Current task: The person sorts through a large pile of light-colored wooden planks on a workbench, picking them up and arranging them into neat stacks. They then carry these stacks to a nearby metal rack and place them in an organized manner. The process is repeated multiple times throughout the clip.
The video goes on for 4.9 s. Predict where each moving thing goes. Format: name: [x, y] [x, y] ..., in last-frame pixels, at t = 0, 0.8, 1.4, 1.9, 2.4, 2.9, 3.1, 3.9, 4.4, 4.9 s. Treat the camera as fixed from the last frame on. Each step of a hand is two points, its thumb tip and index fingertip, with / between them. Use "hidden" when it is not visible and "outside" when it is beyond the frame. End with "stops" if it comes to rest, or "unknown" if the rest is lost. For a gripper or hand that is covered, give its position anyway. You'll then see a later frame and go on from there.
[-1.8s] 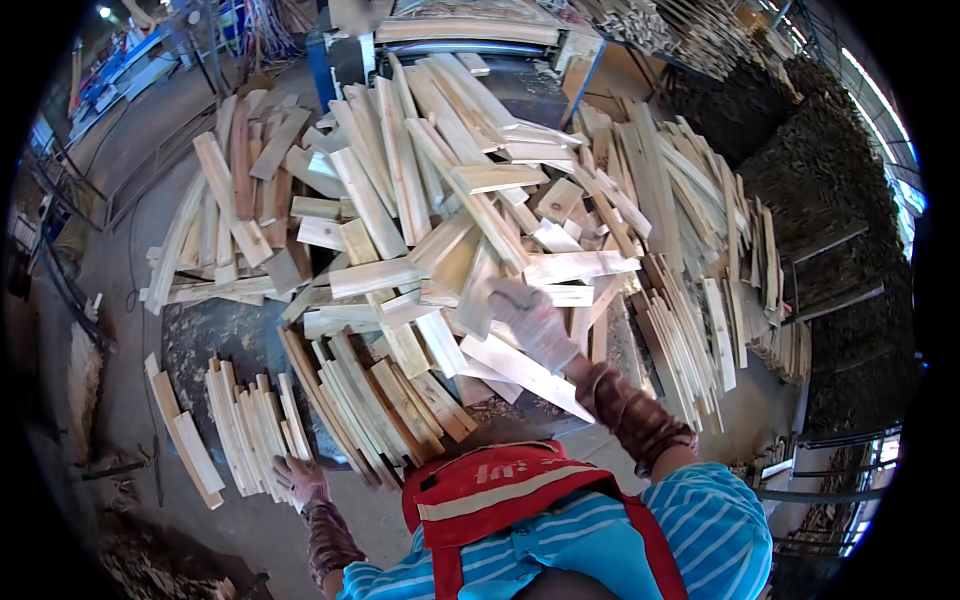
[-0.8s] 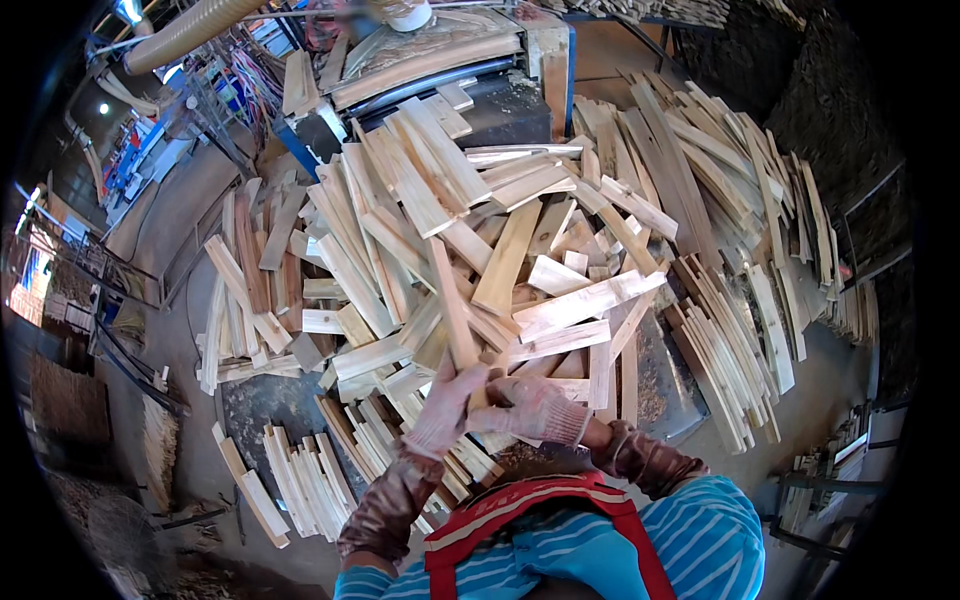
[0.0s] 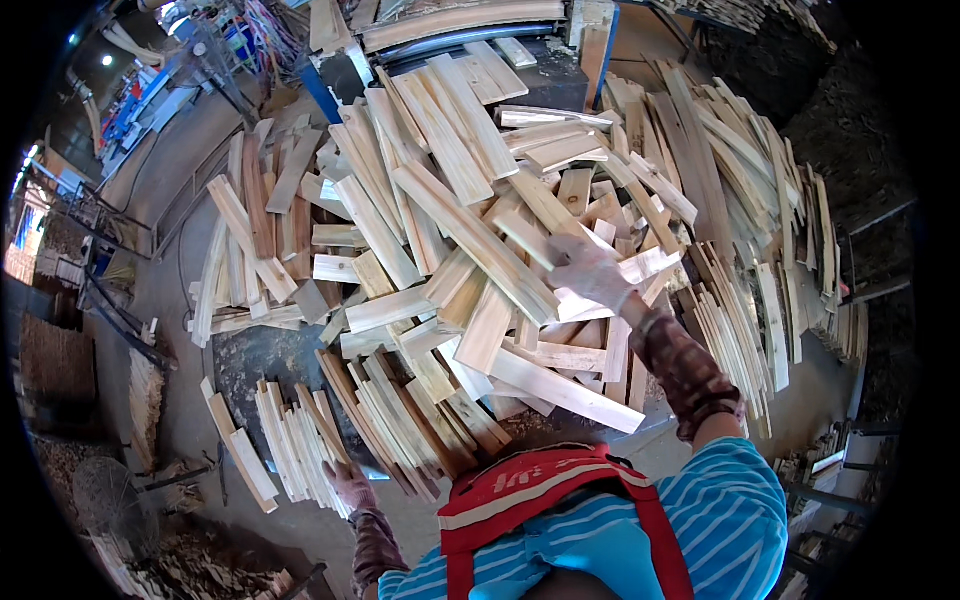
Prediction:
long tan plank: [477, 243] [477, 243] [492, 248] [447, 255] [413, 253] [434, 256] [435, 260] [420, 281] hidden hidden
wide cream plank: [549, 213] [551, 216] [571, 235] [457, 261] [401, 283] [412, 275] [409, 281] [399, 300] hidden hidden
pale yellow plank: hidden hidden [452, 138] [452, 138] [445, 132] [402, 231] [389, 227] [371, 222] hidden hidden
long whitish plank: hidden hidden hidden [472, 117] [472, 117] [472, 117] [468, 117] [359, 262] [288, 419] [331, 411]
long pale pinkish plank: hidden hidden [540, 118] [540, 118] [540, 118] [540, 118] [540, 118] [540, 118] [497, 143] [378, 215]
left hand: [353, 465]/[336, 458] [332, 387]/[295, 372] [462, 226]/[453, 218] [405, 241]/[444, 231] [392, 256]/[376, 249] [406, 246]/[389, 229] [393, 254]/[382, 239] [364, 289]/[375, 281] [334, 451]/[297, 440] [381, 453]/[340, 451]
right hand: [552, 273]/[554, 258] [570, 265]/[575, 220] [605, 253]/[575, 251] [460, 275]/[478, 223] [464, 200]/[477, 169] [453, 242]/[461, 208] [492, 176]/[505, 172] [471, 193]/[482, 181] [554, 220]/[558, 202] [528, 217]/[511, 195]

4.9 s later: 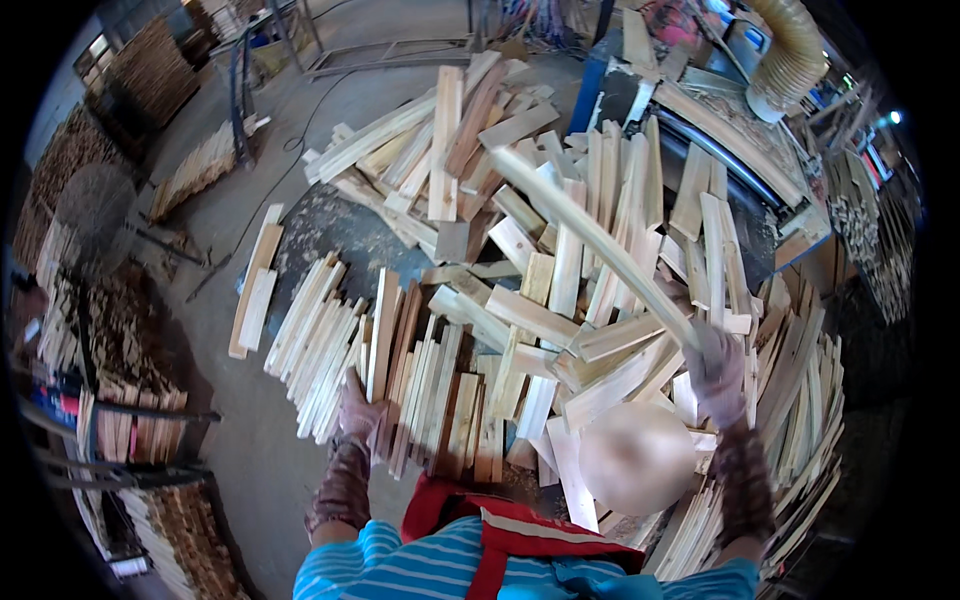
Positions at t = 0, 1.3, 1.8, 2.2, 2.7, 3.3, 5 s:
long pale pinkish plank: [597, 243] [594, 374] [594, 374] [594, 374] [594, 374] [594, 374] hidden
slim white plank: hidden [745, 259] [746, 306] [746, 306] [746, 306] [746, 306] hidden
smooth pale plank: hidden hidden [693, 223] [729, 330] hidden hidden hidden
cream plank with dark edge: hidden hidden [803, 265] [803, 265] [750, 223] [779, 288] hidden
light tan plank: hidden hidden hidden hidden [640, 181] [647, 231] [334, 346]
left hand: [386, 402]/[351, 370] [382, 384]/[356, 383] [379, 376]/[361, 374] [474, 290]/[449, 257] [655, 218]/[647, 184] [606, 294]/[609, 266] [354, 423]/[328, 397]
right hand: [691, 348]/[698, 324] [725, 343]/[734, 332] [678, 297]/[699, 280] [716, 380]/[734, 347] [685, 272]/[716, 266] [677, 353]/[688, 315] [629, 286]/[650, 265]

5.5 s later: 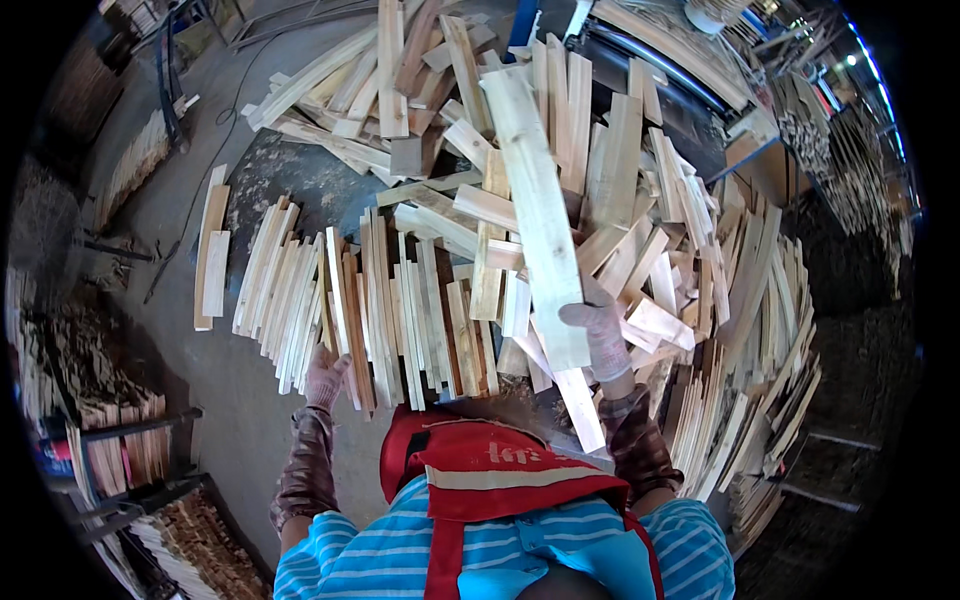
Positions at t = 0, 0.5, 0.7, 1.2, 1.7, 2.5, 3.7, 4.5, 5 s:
wide knotty white plank: [537, 217] [479, 248] [403, 250] [406, 279] [385, 289] [322, 298] hidden hidden hidden
bundle of light wooden planks: [417, 318] [417, 318] [417, 318] [417, 318] [417, 318] [395, 320] [385, 360] [183, 537] [196, 597]
left hand: [346, 355]/[326, 346] [367, 325]/[330, 305] [428, 297]/[442, 286] [414, 303]/[425, 293] [380, 302]/[404, 297] [347, 341]/[322, 319] [352, 398]/[331, 374] [220, 577]/[211, 575] outside
right hand: [567, 310]/[559, 269] [495, 342]/[502, 290] [430, 356]/[449, 301] [438, 345]/[463, 298] [424, 359]/[438, 314] [472, 322]/[486, 332] [468, 350]/[475, 325] [187, 502]/[173, 478] [178, 564]/[170, 548]

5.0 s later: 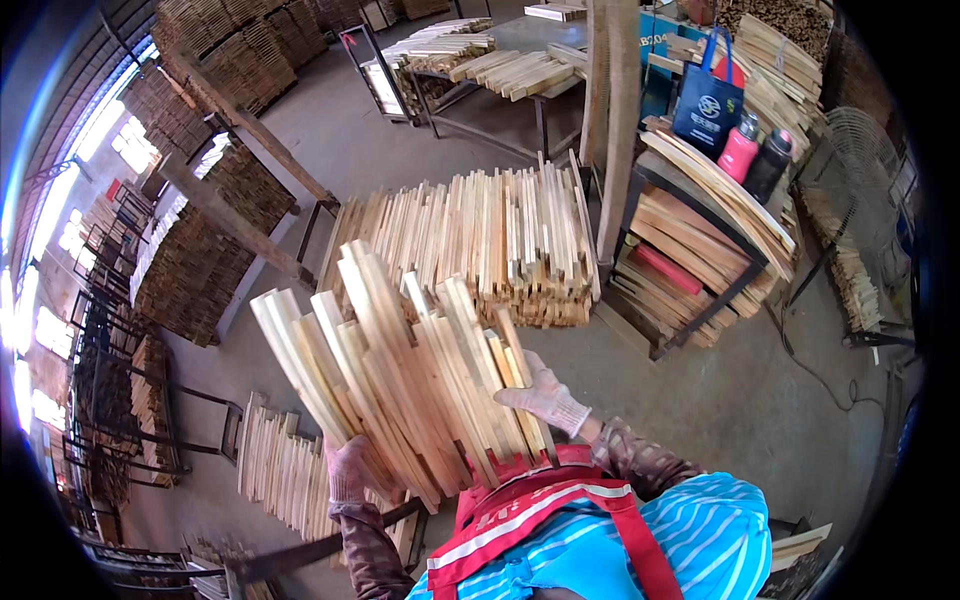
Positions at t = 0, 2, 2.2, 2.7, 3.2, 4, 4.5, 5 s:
left hand: [361, 439]/[350, 412] [553, 382]/[548, 379] [613, 390]/[609, 388] [691, 547]/[689, 544] outside unknown

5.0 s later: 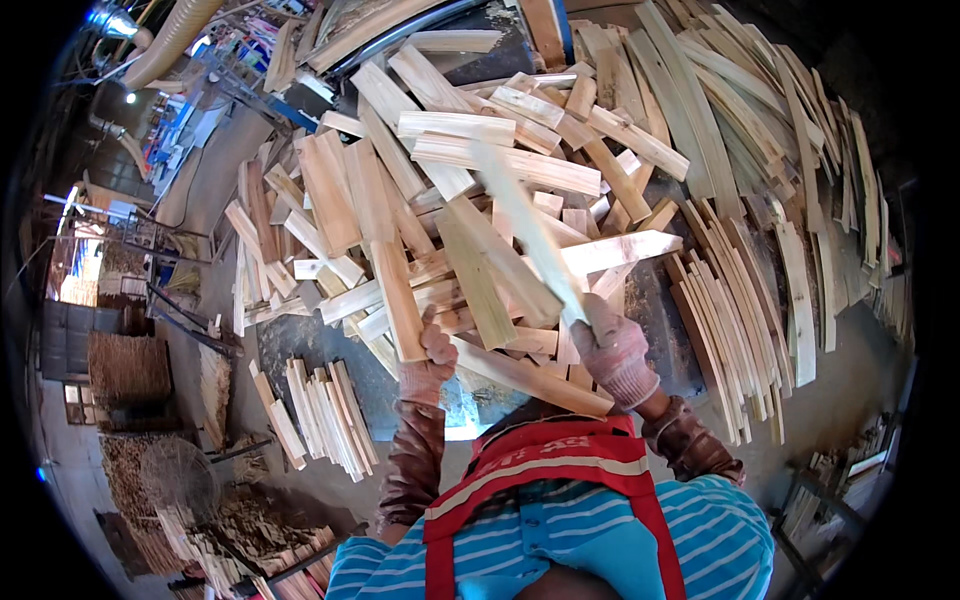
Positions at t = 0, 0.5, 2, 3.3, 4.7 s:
short orange-tan plank: [398, 300] [417, 326] [385, 349] [380, 378] hidden
long beige plank: [528, 232] [429, 337] [364, 353] [383, 377] hidden
wide brownish plank: [370, 195] [370, 195] [370, 195] [370, 195] [334, 195]
left hand: [405, 323]/[430, 310] [408, 346]/[434, 333] [374, 366]/[385, 346] [413, 404]/[383, 399] [347, 259]/[357, 249]
right hand: [574, 323]/[582, 311] [464, 356]/[470, 325] [620, 258]/[652, 253] [391, 273]/[408, 223] [685, 251]/[682, 229]

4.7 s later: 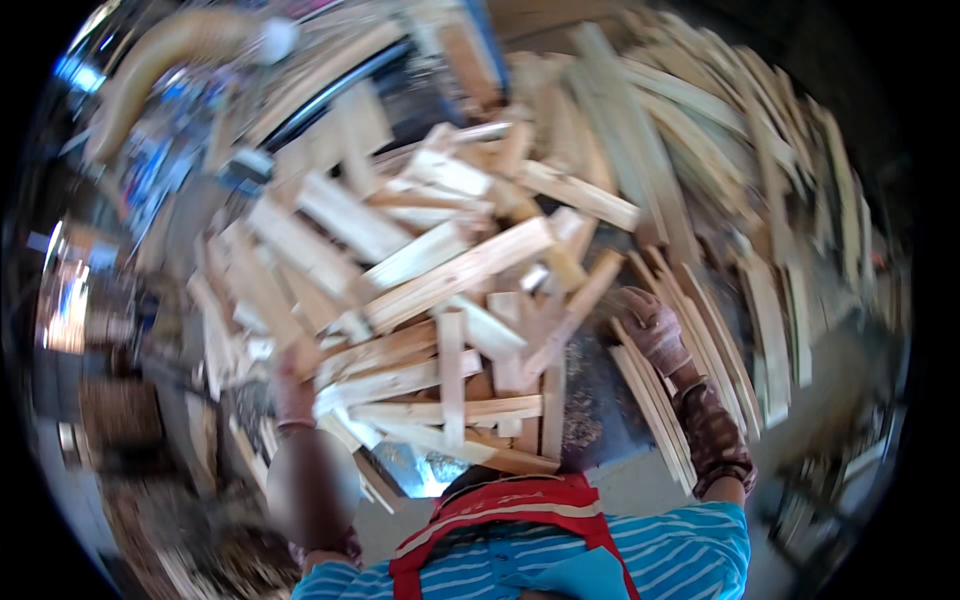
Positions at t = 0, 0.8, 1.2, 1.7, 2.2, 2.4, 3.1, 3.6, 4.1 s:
wide brownish plank: [267, 292] [331, 332] [330, 344] [333, 358] [326, 344] [323, 338] [313, 316] hidden hidden
medium beige plank: hidden [434, 307] [363, 284] [355, 302] [649, 174] [768, 310] hidden hidden hidden
long peach plank: hidden [371, 142] [371, 142] [371, 142] [361, 178] [370, 180] [359, 265] [323, 321] [305, 360]
short cream plank: hidden hidden hidden hidden hidden hidden [383, 146] [337, 241] [324, 312]
left hand: [288, 350]/[298, 339] [376, 377]/[371, 362] [368, 390]/[367, 375] [325, 340]/[315, 331] [356, 218]/[359, 217] [367, 220]/[377, 216] [375, 307]/[384, 298] [361, 348]/[369, 336] [319, 378]/[339, 365]
right hand: [625, 317]/[621, 293] [437, 293]/[445, 284] [384, 311]/[396, 284] [366, 332]/[376, 306] [683, 275]/[684, 265] [776, 367]/[774, 350] [420, 199]/[430, 158] [371, 320]/[377, 288] [358, 345]/[361, 316]

